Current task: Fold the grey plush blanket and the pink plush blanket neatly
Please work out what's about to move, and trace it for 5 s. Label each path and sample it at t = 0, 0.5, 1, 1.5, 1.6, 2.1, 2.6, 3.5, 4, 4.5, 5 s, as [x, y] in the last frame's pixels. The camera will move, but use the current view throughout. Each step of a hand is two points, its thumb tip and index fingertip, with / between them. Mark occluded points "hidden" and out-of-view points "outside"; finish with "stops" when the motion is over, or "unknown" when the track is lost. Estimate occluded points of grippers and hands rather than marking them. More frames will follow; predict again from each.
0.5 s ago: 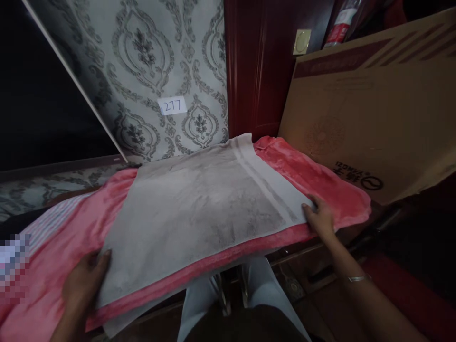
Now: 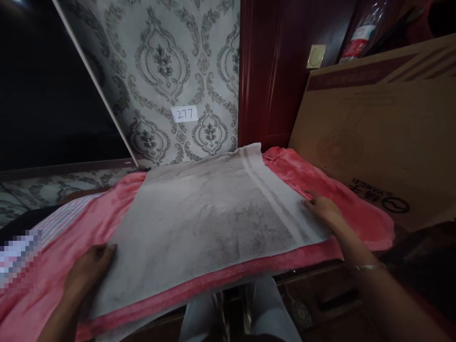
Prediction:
grey plush blanket: [210, 217] [212, 217] [215, 212] [213, 210] [213, 207] [213, 206] [215, 207] [214, 224] [216, 222] [222, 236] [221, 223]
left hand: [111, 247]/[109, 252] [125, 220]/[116, 217] [134, 225]/[128, 217] [183, 284]/[184, 252] [188, 284]/[190, 251] [184, 276]/[201, 255] [141, 287]/[171, 258] [109, 323]/[138, 294] outside/[88, 312] outside [111, 324]/[128, 305]

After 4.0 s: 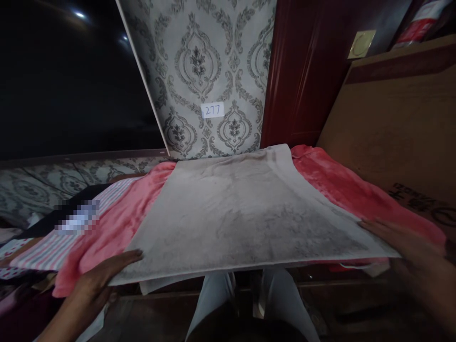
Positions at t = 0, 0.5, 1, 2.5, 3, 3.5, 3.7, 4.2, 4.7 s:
grey plush blanket: [235, 211] [240, 224] [240, 213] [235, 204] [240, 196] [241, 192] [240, 188] [239, 192] [239, 188]
left hand: [113, 283]/[138, 259] [114, 300]/[136, 284] [156, 268]/[165, 260] [215, 183]/[216, 176] [184, 164]/[181, 170] [181, 163]/[179, 165] [184, 156]/[183, 156] [212, 169]/[214, 166] [230, 176]/[233, 170]
right hand: [386, 251]/[361, 227] [405, 287]/[363, 262] unknown

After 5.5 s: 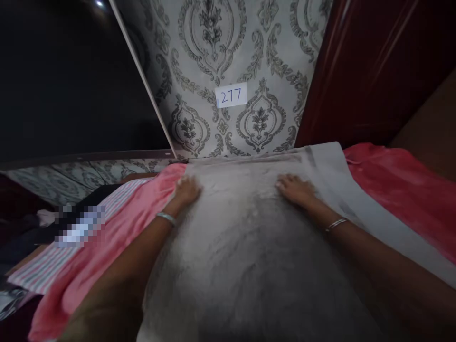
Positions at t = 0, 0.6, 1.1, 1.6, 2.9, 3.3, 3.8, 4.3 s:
grey plush blanket: [264, 237] [265, 253] [258, 252] [258, 229] [252, 216] [256, 228] [256, 239] [256, 241]
left hand: [204, 189]/[199, 179] [175, 216]/[177, 205] [214, 204]/[214, 191] [224, 187]/[217, 179] [234, 190]/[230, 182] [220, 179]/[213, 163] [227, 189]/[233, 173] [232, 193]/[240, 189]
right hand: [276, 185]/[276, 180] [349, 220]/[349, 207] [297, 210]/[296, 199] [300, 190]/[302, 182] [301, 152]/[298, 156] [322, 198]/[318, 198] [294, 197]/[288, 189] [287, 217]/[281, 215]

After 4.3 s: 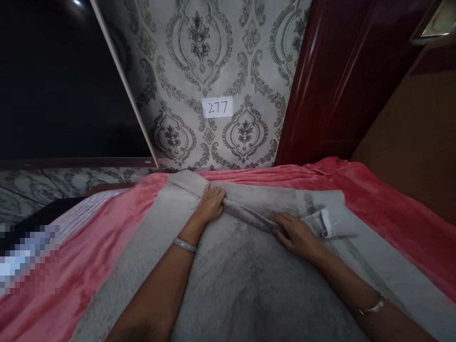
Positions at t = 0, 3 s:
grey plush blanket: [246, 256] outside
left hand: [220, 205]/[228, 200] outside/[109, 311]
right hand: [276, 229]/[270, 227] outside

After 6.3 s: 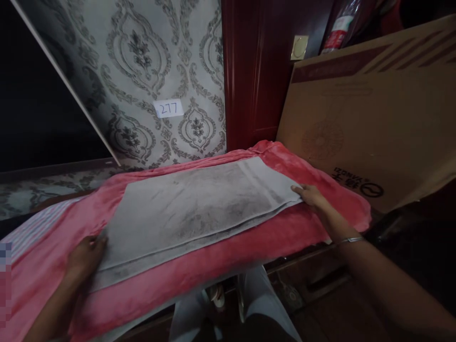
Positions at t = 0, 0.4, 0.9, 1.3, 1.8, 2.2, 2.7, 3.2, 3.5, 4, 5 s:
grey plush blanket: [199, 204] [209, 210] [196, 221] [197, 223] [185, 229] [188, 230] [191, 228] [194, 224] [195, 221] [201, 217] [206, 213]

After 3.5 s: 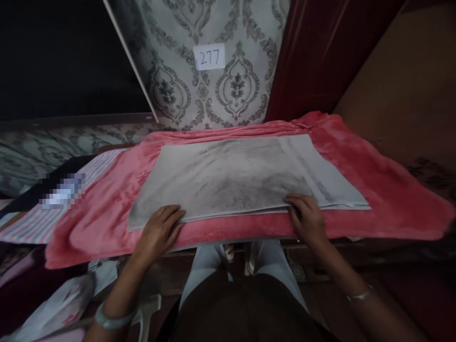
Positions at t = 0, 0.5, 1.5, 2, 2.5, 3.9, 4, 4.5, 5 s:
grey plush blanket: [239, 178] [245, 176] [253, 172] [246, 175] [245, 176] [240, 165] stops
left hand: [182, 221]/[187, 213] [178, 218]/[184, 213] [177, 217]/[180, 215] [205, 196]/[204, 181] [177, 187]/[173, 176] [179, 151]/[174, 148] [177, 150]/[173, 146] [206, 160]/[204, 152] [207, 159]/[205, 152]
right hand: [291, 205]/[283, 202] [294, 206]/[286, 207] [332, 200]/[324, 200] [292, 187]/[292, 173] [280, 173]/[279, 161] [244, 176]/[241, 165] [243, 175]/[241, 164] [243, 172]/[242, 162] [269, 159]/[269, 151]

